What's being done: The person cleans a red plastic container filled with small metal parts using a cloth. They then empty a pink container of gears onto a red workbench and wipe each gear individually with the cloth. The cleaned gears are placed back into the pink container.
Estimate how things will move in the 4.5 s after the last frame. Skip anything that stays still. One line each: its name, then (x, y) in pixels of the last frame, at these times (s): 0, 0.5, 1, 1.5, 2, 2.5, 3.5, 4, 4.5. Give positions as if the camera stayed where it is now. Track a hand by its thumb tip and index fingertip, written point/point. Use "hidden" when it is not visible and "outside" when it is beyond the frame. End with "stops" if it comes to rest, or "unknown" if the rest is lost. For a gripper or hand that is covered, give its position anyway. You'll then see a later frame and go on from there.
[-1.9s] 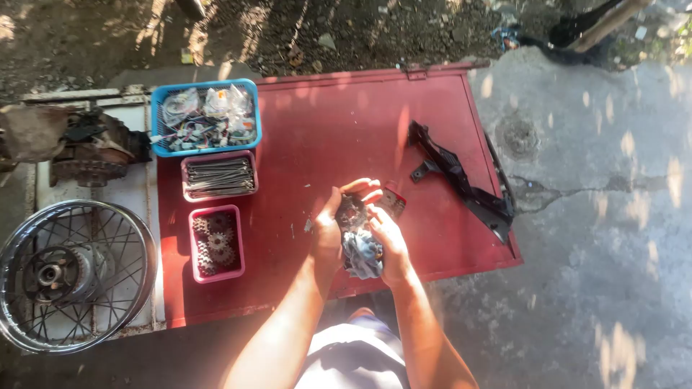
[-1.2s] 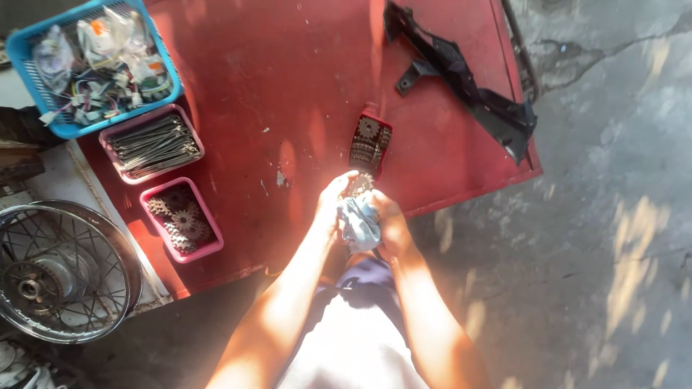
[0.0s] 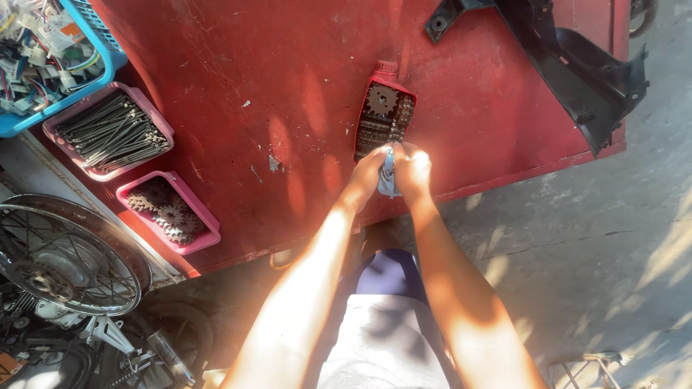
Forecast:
light blue cloth: (387, 176) (388, 182) (379, 181) (384, 179) (386, 173) (388, 183) (383, 184) (377, 191) (375, 188)
red cut-open bottle of sprockets: (385, 116) (385, 116) (385, 116) (368, 102) (370, 104) (379, 110) (390, 110) (387, 114) (386, 116)
left hand: (393, 150)/(393, 143) (373, 151)/(376, 146) (354, 161)/(349, 145) (370, 161)/(355, 112) (348, 138)/(345, 131) (352, 139)/(347, 137) (352, 136)/(353, 114) (357, 113)/(354, 100) (355, 113)/(356, 86)
right hand: (393, 142)/(400, 144) (394, 151)/(407, 152) (382, 145)/(396, 144) (380, 149)/(398, 140) (397, 134)/(400, 132) (392, 161)/(402, 142) (398, 156)/(407, 136) (392, 161)/(392, 167) (395, 158)/(401, 155)

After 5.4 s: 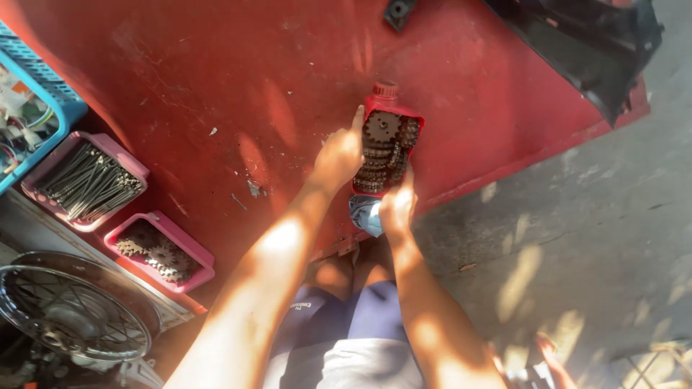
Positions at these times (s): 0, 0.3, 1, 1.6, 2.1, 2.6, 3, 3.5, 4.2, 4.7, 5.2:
light blue cloth: (367, 214) (370, 226) (392, 207) (403, 217) (483, 190) (463, 188) (412, 155) (334, 73) (344, 107) (407, 159) (420, 175)
red cut-open bottle of sprockets: (386, 146) (410, 164) (466, 152) (473, 147) (489, 141) (489, 141) (489, 141) (489, 141) (489, 141) (489, 141) (478, 135)
black plastic fairing: (578, 38) (578, 38) (578, 38) (578, 38) (471, 4) outside outside outside outside outside outside
left hand: (353, 147)/(358, 108) (385, 151)/(396, 121) (446, 135)/(471, 107) (456, 126)/(474, 101) (512, 97)/(513, 104) (472, 97)/(462, 97) (435, 56)/(418, 57) (426, 3)/outside outside (443, 112)/(444, 114) (444, 134)/(440, 124)
right hand: (393, 191)/(408, 162) (413, 206)/(422, 185) (450, 198)/(462, 185) (455, 193)/(466, 186) (559, 131)/(549, 126) (489, 130)/(502, 106) (429, 76)/(429, 63) (394, 15)/(392, 11) (412, 25)/(404, 31) (464, 138)/(453, 135) (467, 163)/(465, 164)

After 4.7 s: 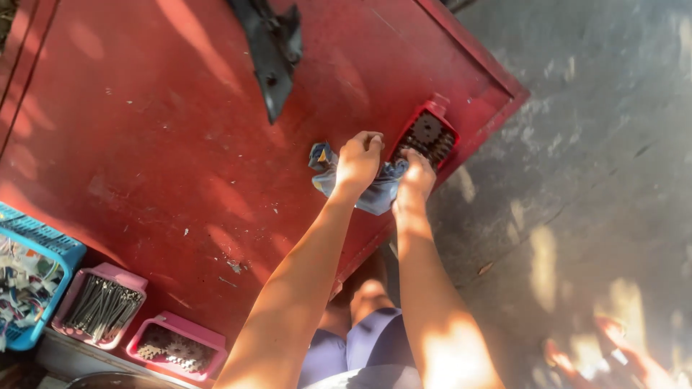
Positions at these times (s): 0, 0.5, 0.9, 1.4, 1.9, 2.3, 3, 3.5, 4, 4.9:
light blue cloth: (368, 186) (391, 191) (395, 193) (400, 195) (401, 193) (406, 178) (413, 181) (292, 270) outside outside
red cut-open bottle of sprockets: (425, 140) (422, 140) (419, 140) (418, 144) (421, 141) (431, 120) (400, 124) stops
left hand: (376, 139)/(382, 137) (393, 152)/(390, 142) (387, 153)/(384, 137) (383, 161)/(385, 140) (387, 161)/(390, 143) (396, 138)/(400, 121) (403, 135)/(392, 134) (251, 237)/(279, 256) outside outside
right hand: (411, 149)/(402, 149) (431, 165)/(432, 166) (430, 158)/(426, 160) (436, 162)/(442, 177) (443, 160)/(438, 177) (451, 147)/(448, 163) (435, 137)/(427, 130) (263, 224)/(273, 176) outside outside

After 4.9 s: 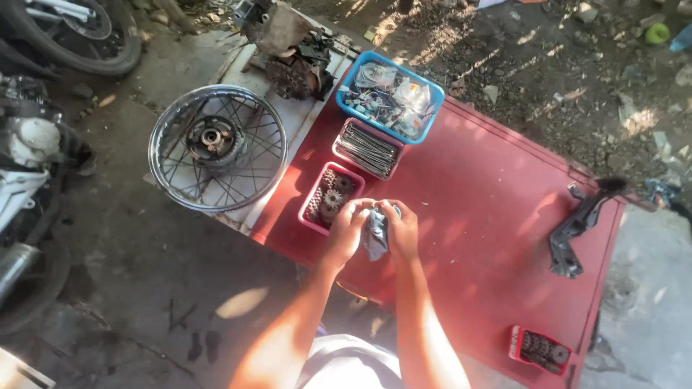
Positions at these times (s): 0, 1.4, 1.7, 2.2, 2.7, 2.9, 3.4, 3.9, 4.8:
light blue cloth: (375, 231) (327, 228) (329, 230) (346, 246) (399, 269) (419, 267) (423, 267) (424, 265) (428, 259)
pink plastic gear container: (331, 199) (317, 200) (318, 202) (340, 222) (393, 245) (411, 243) (416, 241) (420, 236) (426, 237)
pile of metal sprockets: (330, 199) (314, 200) (315, 202) (338, 221) (390, 245) (406, 244) (409, 243) (413, 240) (420, 239)
left hand: (370, 216)/(376, 206) (292, 196)/(292, 195) (295, 198)/(292, 194) (320, 216)/(318, 217) (376, 236)/(374, 239) (392, 235)/(390, 236) (400, 235)/(398, 236) (407, 232)/(402, 224) (422, 231)/(407, 225)
right hand: (380, 203)/(375, 205) (329, 209)/(334, 214) (325, 212)/(329, 214) (349, 230)/(350, 232) (404, 254)/(405, 256) (421, 254)/(423, 254) (425, 251)/(427, 253) (426, 248)/(430, 252) (434, 246)/(436, 244)

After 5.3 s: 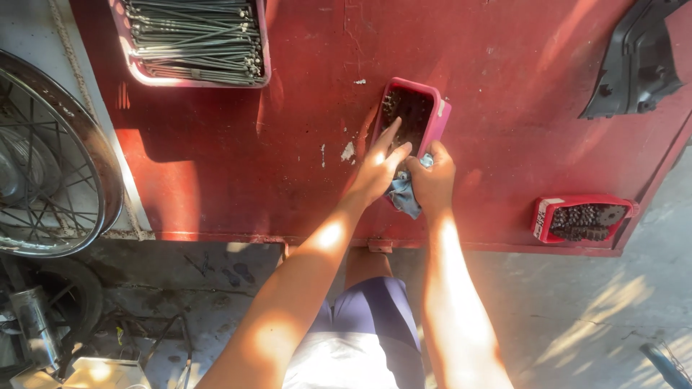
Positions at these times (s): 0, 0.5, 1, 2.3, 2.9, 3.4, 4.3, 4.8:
light blue cloth: (404, 194) (391, 196) (348, 186) (376, 194) (421, 208) (446, 212) (468, 208) (471, 201)
pink plastic gear container: (411, 128) (409, 119) (365, 104) (398, 120) (462, 140) (505, 150) (521, 146) (521, 146)
pile of metal sprockets: (403, 119) (396, 107) (354, 85) (349, 101) stops
left hand: (412, 144)/(402, 120) (405, 138)/(398, 118) (364, 115)/(359, 97) (374, 139)/(384, 142) (411, 165)/(409, 162) (415, 158)/(399, 143) (441, 163)/(438, 153) (444, 172)/(437, 160)
right hand: (408, 157)/(414, 158) (393, 159)/(395, 161) (351, 148)/(353, 149) (375, 152)/(382, 152) (426, 165)/(434, 173) (466, 176)/(470, 182) (494, 179)/(512, 170) (500, 172)/(518, 168)

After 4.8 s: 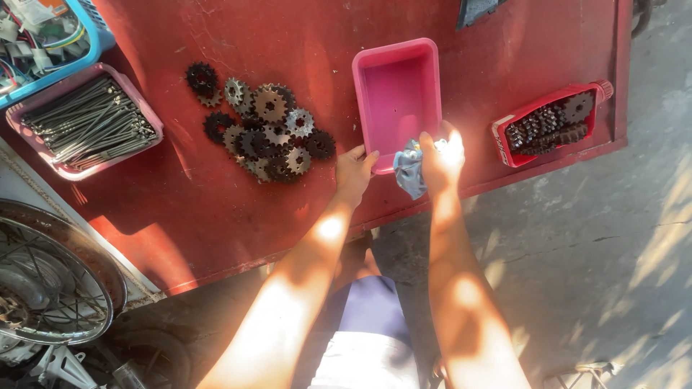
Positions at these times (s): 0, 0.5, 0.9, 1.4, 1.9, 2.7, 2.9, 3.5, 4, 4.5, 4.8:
light blue cloth: (410, 170) (346, 163) (292, 145) (290, 158) (261, 191) (149, 288) (37, 327) outside outside hidden outside
pink plastic gear container: (399, 104) (406, 120) stops
small brown metal sprocket: (270, 105) (270, 105) (270, 105) (263, 124) (204, 150) (102, 330) outside outside outside outside outside
left hand: (376, 153)/(369, 144) (316, 149)/(318, 142) (272, 136)/(263, 119) (275, 127)/(268, 114) (248, 138)/(229, 120) (52, 268)/outside outside outside unknown
right hand: (421, 132)/(441, 121) (359, 130)/(359, 130) (290, 129)/(298, 110) (279, 136)/(286, 125) (241, 159)/(246, 142) (192, 291)/(129, 269) outside/(47, 276) outside outside unknown

